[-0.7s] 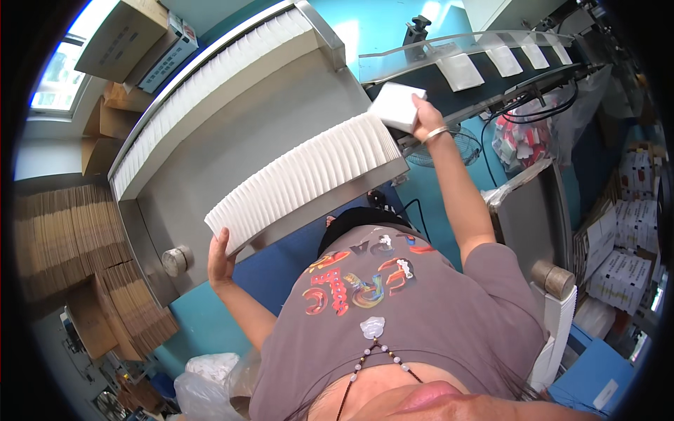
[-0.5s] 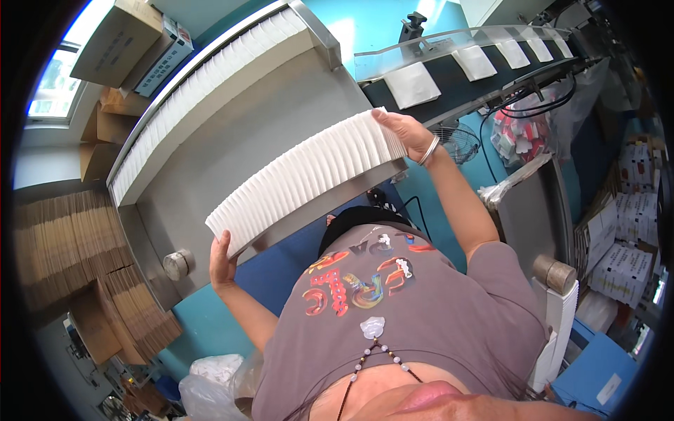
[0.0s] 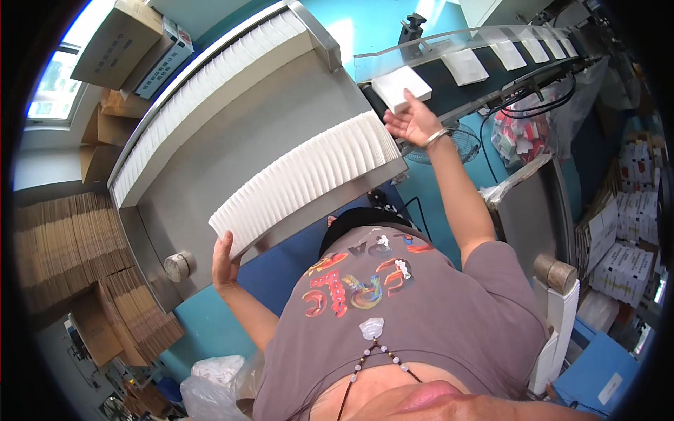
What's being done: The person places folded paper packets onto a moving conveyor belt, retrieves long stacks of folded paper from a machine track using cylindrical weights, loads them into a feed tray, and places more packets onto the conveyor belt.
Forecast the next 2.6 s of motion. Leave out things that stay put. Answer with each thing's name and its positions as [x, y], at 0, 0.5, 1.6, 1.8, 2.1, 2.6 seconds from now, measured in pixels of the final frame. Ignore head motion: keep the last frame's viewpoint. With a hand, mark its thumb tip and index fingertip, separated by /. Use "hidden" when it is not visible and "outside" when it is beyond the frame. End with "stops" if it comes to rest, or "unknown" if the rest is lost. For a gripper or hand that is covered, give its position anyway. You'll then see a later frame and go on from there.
folded white paper packet: [401, 88] [523, 55] stops
folded white paper packet: hidden [390, 117] [487, 61] stops
folded white paper packet: hidden hidden [391, 128] [388, 127] [402, 87] [454, 68]
left hand: [226, 231]/[230, 222] [227, 229]/[232, 220] [233, 224]/[237, 214] [233, 225]/[236, 215] [238, 222]/[239, 212] [238, 220]/[242, 209]
right hand: [401, 94]/[389, 108] [395, 104]/[388, 108] [376, 109]/[369, 119] [379, 116]/[378, 118] [395, 99]/[383, 110] [393, 99]/[385, 105]

